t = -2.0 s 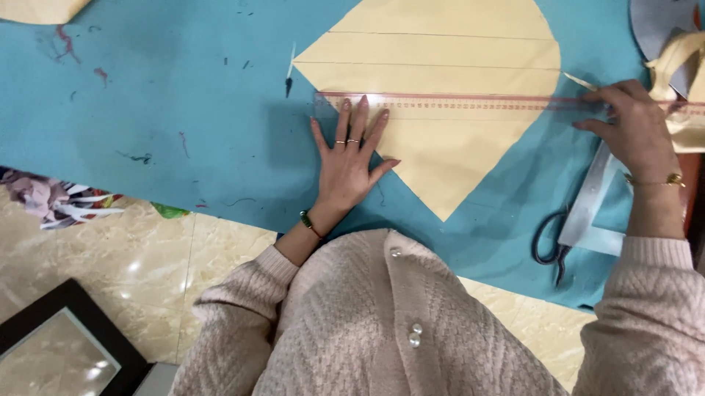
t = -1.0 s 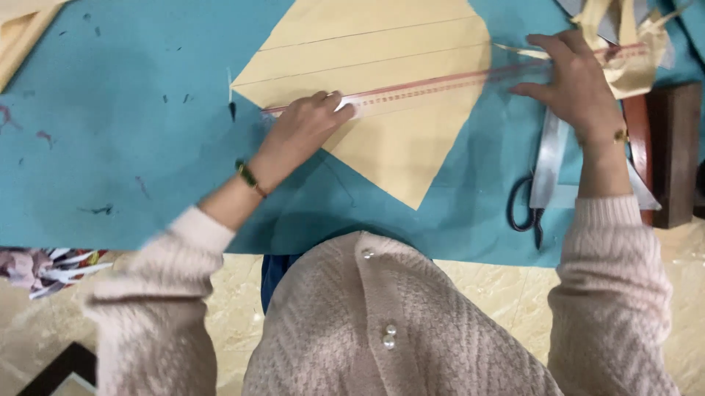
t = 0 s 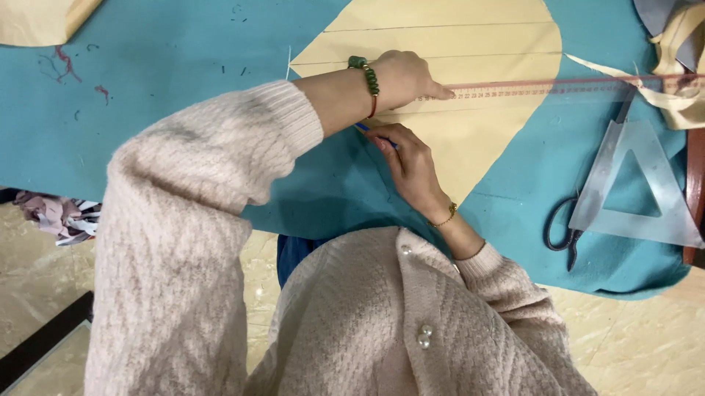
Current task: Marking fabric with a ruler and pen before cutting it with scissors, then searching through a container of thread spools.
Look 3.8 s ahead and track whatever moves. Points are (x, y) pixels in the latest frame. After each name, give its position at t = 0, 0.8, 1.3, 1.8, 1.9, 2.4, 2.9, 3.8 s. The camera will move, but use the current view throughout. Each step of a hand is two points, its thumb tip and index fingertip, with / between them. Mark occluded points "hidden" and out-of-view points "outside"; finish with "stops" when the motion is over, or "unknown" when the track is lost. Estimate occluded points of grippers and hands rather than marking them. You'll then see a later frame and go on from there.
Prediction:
yellow fabric piece with marked lines: (449, 73) (449, 73) (449, 73) (436, 89) (436, 91) (422, 84) (407, 35) (400, 122)
long clear ruler with red markings: (512, 93) (546, 94) (547, 103) (702, 59) outside outside stops
thin blue pen: (376, 134) (582, 121) (627, 115) (647, 13) (627, 18) (536, 40) (602, 30) hidden
left hand: (455, 98)/(412, 91) (394, 85)/(450, 100) (401, 112)/(439, 107) (435, 186)/(441, 195) (439, 188)/(440, 200) (393, 193)/(393, 194) (261, 77)/(257, 70) (402, 220)/(397, 190)
right hand: (378, 139)/(366, 133) (612, 120)/(592, 118) (583, 122)/(573, 84) (627, 42)/(638, 22) (613, 41)/outside (514, 50)/(530, 63) (581, 16)/(610, 5) (507, 163)/(531, 140)

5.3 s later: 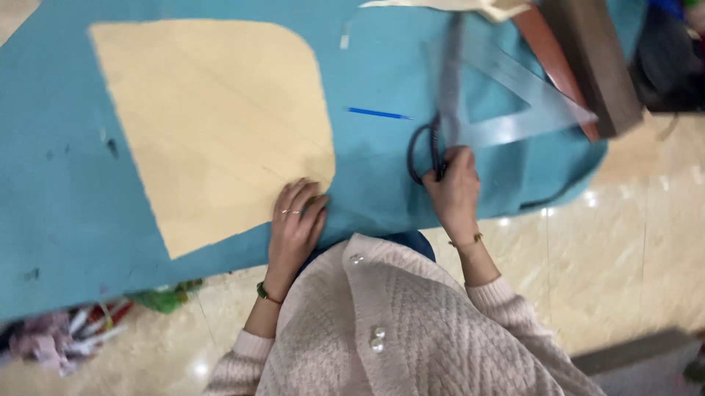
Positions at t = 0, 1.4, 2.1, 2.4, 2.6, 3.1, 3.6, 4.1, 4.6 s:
large black tailor's scissors: (447, 116) (216, 279) (238, 250) (155, 265) (135, 259) (114, 239) (61, 233) outside outside
left hand: (326, 207)/(328, 196) (299, 198)/(302, 197) (302, 199)/(302, 197) (301, 200)/(303, 197) (301, 200)/(303, 196) (301, 203)/(303, 199) (298, 205)/(300, 199) (291, 206)/(295, 202) (288, 205)/(291, 202)
right hand: (433, 174)/(450, 159) (373, 221)/(355, 200) (372, 206)/(360, 190) (345, 197)/(333, 182) (335, 189)/(330, 173) (321, 176)/(323, 169) (301, 161)/(306, 163) (260, 148)/(281, 156) (245, 136)/(275, 157)

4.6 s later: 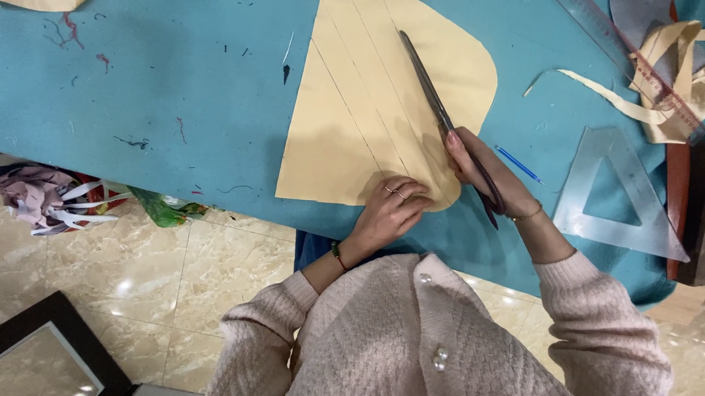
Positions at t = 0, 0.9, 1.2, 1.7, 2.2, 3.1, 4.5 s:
large black tailor's scissors: (446, 125) (426, 82) (422, 77) (420, 71) (490, 204) (481, 275) hidden
left hand: (425, 204)/(430, 203) (426, 204)/(429, 202) (425, 203)/(430, 201) (425, 205)/(429, 205) (428, 209)/(426, 207) (432, 217)/(433, 215) unknown
right hand: (449, 131)/(442, 158) (423, 90)/(427, 119) (418, 79)/(422, 111) (419, 70)/(421, 102) (508, 223)/(486, 242) (489, 295)/(460, 278) unknown

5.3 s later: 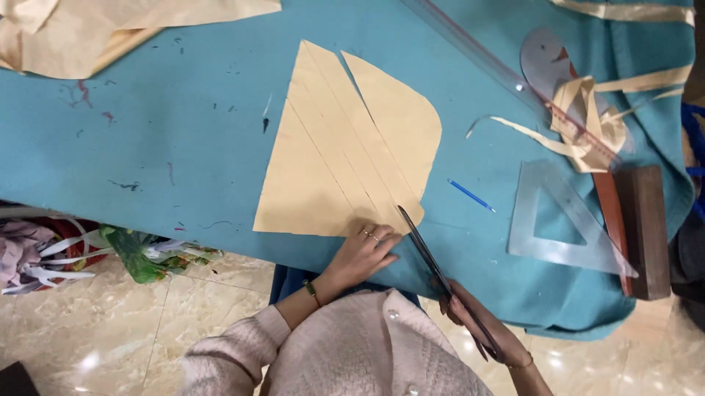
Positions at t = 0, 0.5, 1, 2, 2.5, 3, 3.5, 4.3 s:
large black tailor's scissors: (443, 284) (437, 274) (436, 271) (418, 240) (397, 205) (385, 183) (374, 172) (355, 139)
left hand: (398, 255)/(398, 236) (383, 234)/(392, 233) (384, 234)/(392, 236) (388, 238)/(391, 238) stops
right hand: (459, 296)/(433, 284) (441, 287)/(421, 282) (436, 283)/(420, 274) (415, 243)/(409, 255) (395, 212)/(398, 231) (378, 191)/(383, 212) (366, 170)/(378, 194) (346, 135)/(357, 159)

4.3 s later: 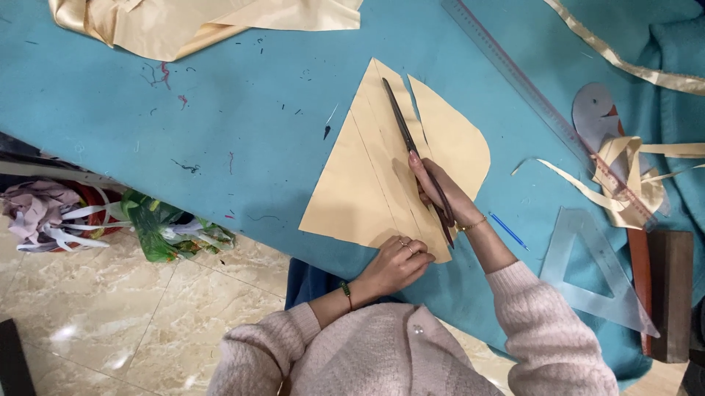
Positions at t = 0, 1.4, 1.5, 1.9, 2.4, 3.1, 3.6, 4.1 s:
large black tailor's scissors: (415, 157) (411, 137) (408, 131) (408, 124) (405, 123) (414, 133) (451, 254) (472, 320)
left hand: (429, 258)/(428, 260) (401, 192)/(404, 179) (375, 138)/(379, 122) (356, 83)/(369, 62) (357, 84)/(369, 62) (356, 83)/(367, 64) (388, 123)/(381, 101) (407, 266)/(411, 248)
right hand: (410, 152)/(411, 176) (408, 129)/(408, 157) (405, 123)/(405, 151) (403, 114)/(404, 144) (403, 112)/(403, 146) (416, 128)/(409, 161) (456, 259)/(448, 276) (482, 332)/(456, 328)

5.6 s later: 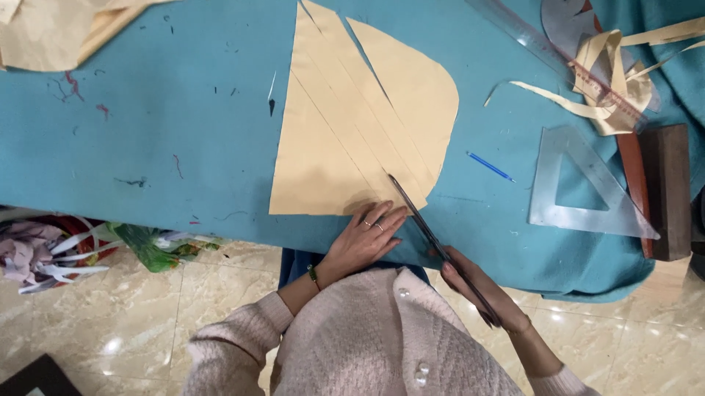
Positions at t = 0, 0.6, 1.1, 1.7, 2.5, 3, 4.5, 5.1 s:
large black tailor's scissors: (442, 251) (425, 231) (402, 201) (380, 164) (358, 138) (345, 121) (366, 97) (361, 86)
left hand: (402, 239)/(407, 214) (399, 238)/(404, 218) (399, 239)/(404, 222) (398, 238)/(403, 223) (397, 239)/(401, 224) (397, 237)/(402, 223) (335, 90)/(324, 67) (308, 29)/(307, 28)
right hand: (438, 262)/(422, 254) (427, 239)/(418, 248) (404, 204)/(409, 231) (377, 176)/(386, 199) (354, 134)/(365, 163) (338, 116)/(352, 144) (363, 91)/(366, 122) (361, 69)/(357, 107)

